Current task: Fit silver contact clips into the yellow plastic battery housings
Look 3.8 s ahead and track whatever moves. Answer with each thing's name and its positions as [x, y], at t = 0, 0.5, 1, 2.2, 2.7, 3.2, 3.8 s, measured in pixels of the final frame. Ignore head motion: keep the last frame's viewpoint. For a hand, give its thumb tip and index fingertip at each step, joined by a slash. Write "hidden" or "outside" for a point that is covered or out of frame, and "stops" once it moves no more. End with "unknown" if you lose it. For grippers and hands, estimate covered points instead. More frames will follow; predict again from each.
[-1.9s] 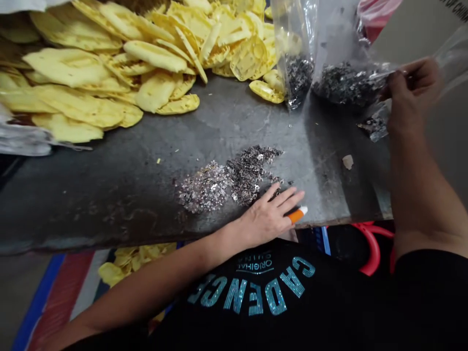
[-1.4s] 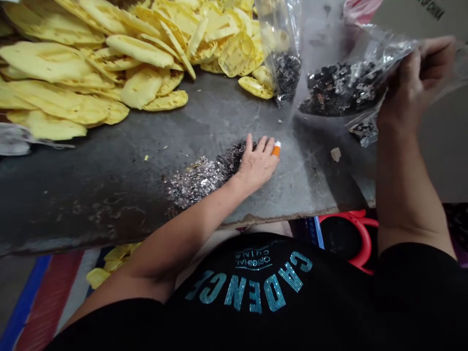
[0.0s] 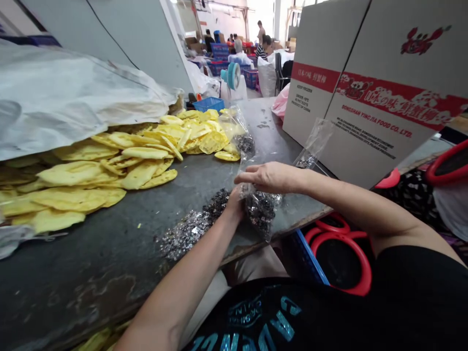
large clear bag of metal clips: [262, 207] [227, 187] [194, 214] [187, 192] [190, 187] [190, 187] [177, 196]
left hand: [248, 173]/[253, 171] [231, 203]/[235, 198] [201, 227]/[198, 222] [211, 212]/[193, 201] [210, 202]/[196, 201] [204, 203]/[190, 197] [191, 212]/[173, 208]
right hand: [255, 181]/[241, 185] [226, 136]/[231, 139] [210, 170]/[212, 161] [247, 185]/[248, 185] [249, 180]/[246, 181] [244, 181]/[244, 180] [237, 172]/[237, 175]

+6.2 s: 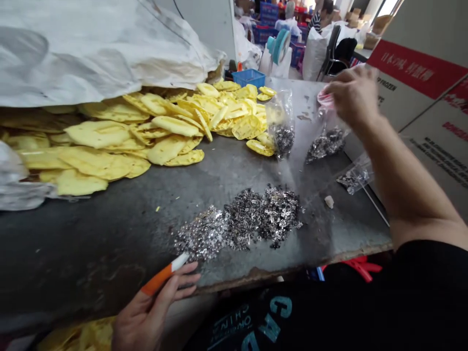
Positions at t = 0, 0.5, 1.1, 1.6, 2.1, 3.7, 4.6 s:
smaller clear bag of metal clips: [282, 137] [308, 140] stops
yellow plastic battery housing: hidden hidden hidden hidden hidden [263, 183] [241, 310]
bunch of yellow plastic housings: [165, 129] [165, 129] [165, 129] [162, 134] [161, 140] [184, 158] [184, 158]
right hand: [338, 94]/[333, 96] [302, 149]/[302, 140] [241, 145]/[246, 133] [212, 103]/[218, 99] [193, 131]/[193, 112] [275, 191]/[276, 185] [264, 295]/[258, 261]

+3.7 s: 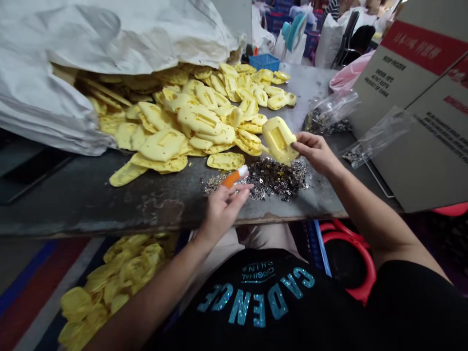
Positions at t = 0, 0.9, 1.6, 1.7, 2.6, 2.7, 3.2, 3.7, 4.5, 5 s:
yellow plastic battery housing: [279, 139] [259, 225] [247, 228] [249, 226] [256, 232] [257, 232] [253, 232] [260, 233] [258, 244] [261, 244]
small silver contact clip: hidden hidden hidden hidden [308, 193] [308, 193] [306, 195] [284, 209] [268, 220] [271, 221]
right hand: [289, 144]/[289, 144] [278, 212]/[272, 199] [314, 185]/[312, 184] [313, 184]/[311, 184] [310, 194]/[309, 195] [310, 193]/[309, 193] [309, 198]/[307, 198] [289, 216]/[286, 215] [276, 224]/[268, 221] [279, 226]/[272, 223]

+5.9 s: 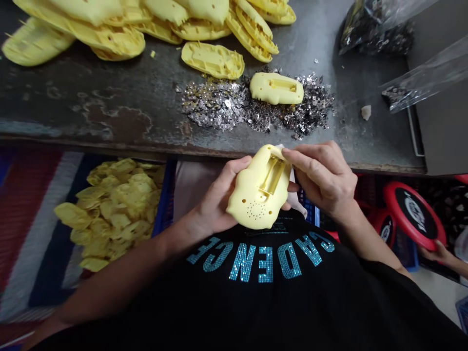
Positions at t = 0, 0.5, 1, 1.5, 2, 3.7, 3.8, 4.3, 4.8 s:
yellow plastic battery housing: [260, 187] [258, 195] [260, 200] [268, 199] [265, 199] hidden [196, 152] [219, 152] [244, 158]
small silver contact clip: [280, 156] [276, 172] [279, 180] [287, 179] [283, 176] hidden hidden hidden hidden
left hand: [255, 156]/[293, 166] [246, 168]/[280, 162] [252, 175]/[282, 169] [263, 173]/[286, 171] [263, 172]/[288, 179] unknown
right hand: [291, 171]/[279, 154] [287, 183]/[278, 172] [284, 178]/[287, 181] [289, 177]/[294, 180] [288, 176]/[280, 171] [265, 155]/[260, 147] [280, 132]/[274, 128] [281, 126]/[280, 124] [281, 140]/[285, 142]

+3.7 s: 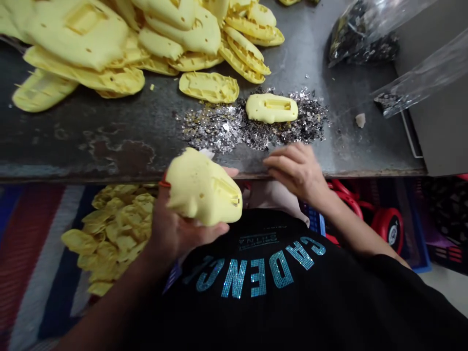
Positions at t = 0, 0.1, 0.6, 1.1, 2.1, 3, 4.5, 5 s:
yellow plastic battery housing: hidden [200, 183] [222, 179] [247, 183] [257, 208] [259, 203] [185, 195] [199, 194]
small silver contact clip: hidden hidden hidden [281, 153] [267, 190] [271, 188] hidden hidden
right hand: [266, 174]/[261, 166] [279, 149]/[273, 145] [279, 142]/[278, 140] [281, 159]/[284, 160] [269, 216]/[271, 196] [278, 193]/[270, 177] [257, 157]/[254, 158] [247, 154]/[249, 154]

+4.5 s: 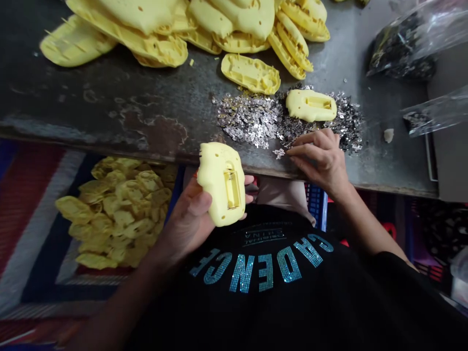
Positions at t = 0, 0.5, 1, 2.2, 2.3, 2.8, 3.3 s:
yellow plastic battery housing: [222, 183] [238, 185] [237, 184] [264, 204] stops
left hand: [201, 187]/[235, 168] [224, 189]/[246, 165] [218, 187]/[245, 164] [251, 195]/[278, 184] [251, 197]/[276, 186] [247, 193]/[276, 186] [246, 192]/[280, 183]
right hand: [288, 155]/[284, 155] [277, 150]/[276, 150] [292, 147]/[288, 149] [277, 189]/[273, 186] [276, 189]/[274, 187] [279, 183]/[277, 186] [288, 202]/[271, 191]

